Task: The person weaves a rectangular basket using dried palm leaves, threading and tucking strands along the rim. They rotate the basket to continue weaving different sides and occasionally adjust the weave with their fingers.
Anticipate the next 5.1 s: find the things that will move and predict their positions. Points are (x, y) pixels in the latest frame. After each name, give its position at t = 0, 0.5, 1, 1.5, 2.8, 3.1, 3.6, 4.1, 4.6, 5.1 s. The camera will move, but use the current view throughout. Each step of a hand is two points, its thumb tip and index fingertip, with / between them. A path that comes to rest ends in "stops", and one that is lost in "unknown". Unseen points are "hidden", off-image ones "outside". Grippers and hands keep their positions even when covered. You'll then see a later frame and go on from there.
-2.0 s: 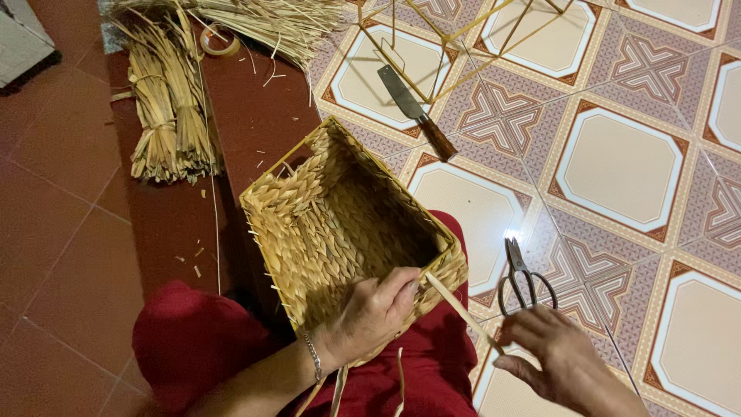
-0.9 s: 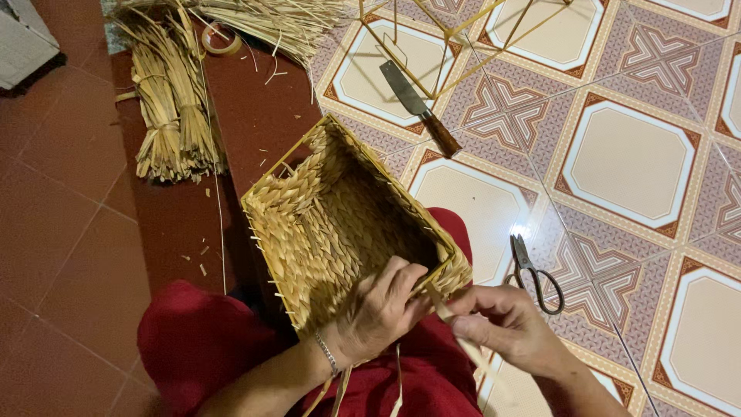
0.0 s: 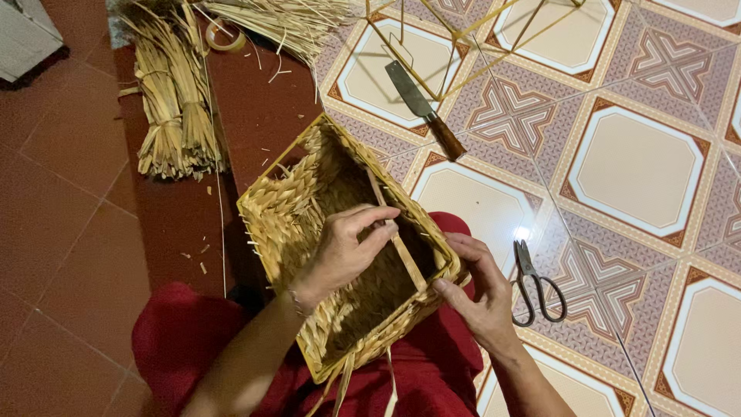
dried palm leaf strand: (396, 236) (395, 246) (401, 261) (406, 266) (408, 268) (408, 269) (409, 270) (416, 261) (491, 309) (455, 292)
left hand: (395, 230)/(399, 210) (383, 230)/(389, 222) (414, 260)/(411, 249) (424, 278)/(428, 265) (428, 285)/(432, 275) (433, 281)/(434, 276) (427, 280)/(430, 278) (422, 298)/(427, 250) (425, 295)/(421, 260) (430, 288)/(425, 283)
right hand: (437, 284)/(448, 244) (441, 278)/(453, 236) (437, 279)/(465, 250) (438, 281)/(467, 258) (437, 291)/(446, 288) (433, 287)/(441, 281) (439, 281)/(445, 277) (445, 291)/(452, 288) (539, 339)/(545, 339) (471, 306)/(478, 303)

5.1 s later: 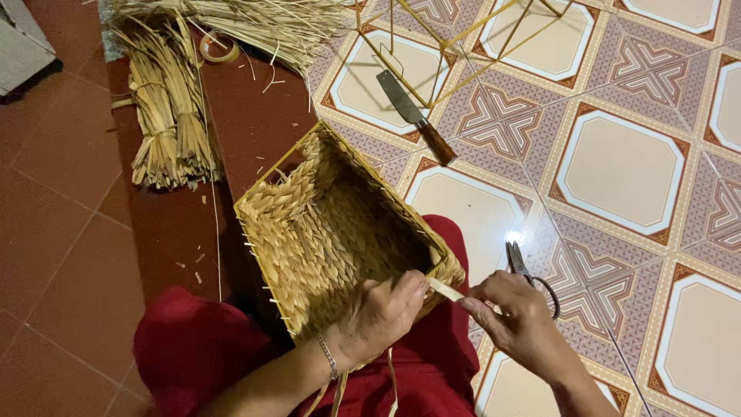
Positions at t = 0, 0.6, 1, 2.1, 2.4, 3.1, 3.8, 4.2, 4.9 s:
dried palm leaf strand: (447, 291) (461, 265) (402, 224) (408, 258) (411, 259) (411, 260) (419, 264) (446, 272) (482, 273)
left hand: (421, 287)/(416, 282) (424, 271)/(420, 273) (408, 243)/(403, 221) (419, 264)/(421, 249) (424, 267)/(423, 252) (421, 270)/(425, 256) (424, 270)/(426, 264) (428, 286)/(419, 246) (436, 283)/(432, 273)
right hand: (464, 304)/(470, 301) (502, 269)/(463, 273) (436, 279)/(446, 253) (437, 274)/(457, 255) (436, 275)/(454, 269) (432, 277)/(443, 265) (436, 276)/(442, 271) (475, 276)/(478, 280) (535, 288)/(537, 291)

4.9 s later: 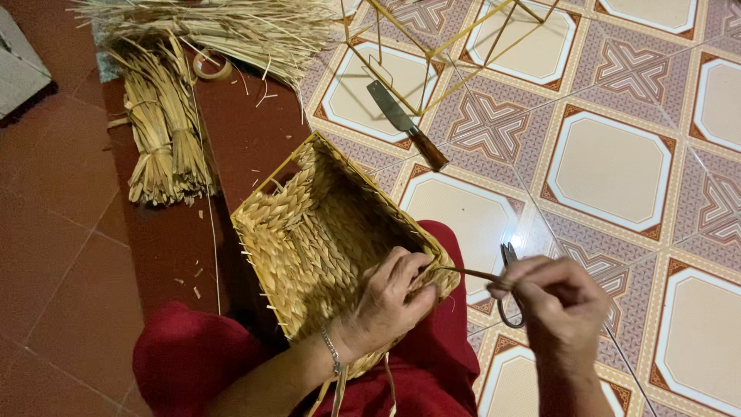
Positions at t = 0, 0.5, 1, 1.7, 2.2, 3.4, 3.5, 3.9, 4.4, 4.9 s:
dried palm leaf strand: (475, 275) (420, 232) (410, 229) (414, 256) (417, 263) stops
left hand: (431, 286)/(426, 276) (425, 262)/(423, 263) (416, 250)/(424, 240) (405, 249)/(410, 238) (420, 268)/(423, 254) (420, 266)/(426, 251) (422, 265)/(427, 250) (424, 266)/(427, 250) (421, 264)/(425, 249) (422, 267)/(426, 261)
right hand: (527, 287)/(529, 290) (441, 274)/(440, 251) (436, 273)/(441, 257) (433, 277)/(440, 255) (434, 279)/(448, 272) (431, 282)/(438, 274) stops

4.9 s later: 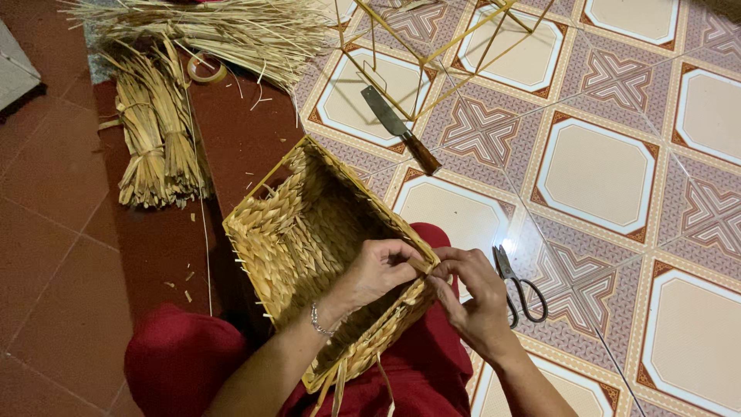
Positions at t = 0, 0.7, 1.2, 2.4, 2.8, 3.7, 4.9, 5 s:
dried palm leaf strand: (419, 266) (460, 279) (451, 297) (423, 303) (389, 304) (389, 324) (401, 326) (401, 325)
left hand: (419, 269)/(424, 263) (426, 285)/(417, 274) (427, 291)/(417, 272) (406, 305)/(399, 321) (377, 291)/(377, 284) (378, 316)/(379, 308) (403, 322)/(394, 313) (406, 322)/(394, 312)
right hand: (431, 280)/(437, 272) (493, 283)/(500, 282) (478, 268)/(456, 295) (440, 294)/(429, 305) (419, 328)/(415, 303) (419, 318)/(416, 309) stops

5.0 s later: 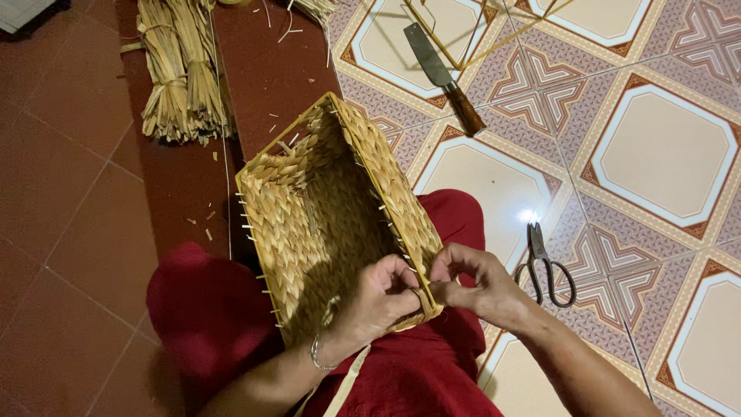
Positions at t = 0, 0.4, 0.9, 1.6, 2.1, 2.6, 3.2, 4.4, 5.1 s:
woven rectangular basket: (338, 226) (338, 225) (337, 231) (340, 230) (339, 232) (337, 231) (337, 220) (381, 172) (370, 180)
dried palm leaf strand: (419, 299) (421, 294) (420, 308) (470, 296) (443, 296) (451, 305) (520, 101) stops
dried palm leaf strand: (348, 380) (348, 380) (348, 380) (348, 380) (348, 380) (348, 380) (348, 380) (417, 291) (397, 311)
left hand: (425, 297)/(414, 285) (424, 291)/(414, 279) (417, 298)/(412, 292) (432, 320)/(424, 307) (435, 316)/(423, 305) (433, 316)/(429, 305) (349, 347)/(355, 334) (415, 241)/(415, 239) (408, 281)/(415, 261)
right hand: (438, 294)/(440, 286) (437, 298)/(430, 284) (438, 300)/(444, 300) (508, 301)/(506, 296) (442, 291)/(441, 273) (467, 309)/(482, 312) (427, 301)/(445, 247) (461, 245)/(458, 240) (421, 292)/(425, 282)

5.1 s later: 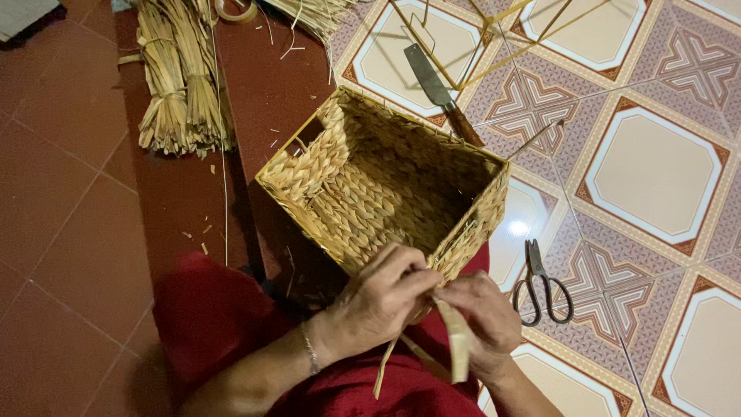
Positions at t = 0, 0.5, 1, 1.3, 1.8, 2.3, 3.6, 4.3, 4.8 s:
dried palm leaf strand: (455, 330) (391, 252) (348, 193) (354, 199) (372, 205) (389, 235) (416, 244) (414, 234) (411, 234)
left hand: (425, 295)/(433, 275) (399, 234)/(407, 232) (320, 155)/(283, 117) (336, 172)/(334, 151) (329, 174)/(346, 175) (409, 242)/(418, 235) (424, 263)/(427, 257) (423, 245)/(425, 244) (422, 247)/(424, 247)
right hand: (438, 306)/(442, 296) (440, 276)/(447, 259) (436, 300)/(448, 276) (423, 311)/(420, 298) (441, 279)/(456, 262) (440, 272)/(447, 250) (444, 262)/(445, 251) (443, 265)/(447, 257) (441, 266)/(448, 258)

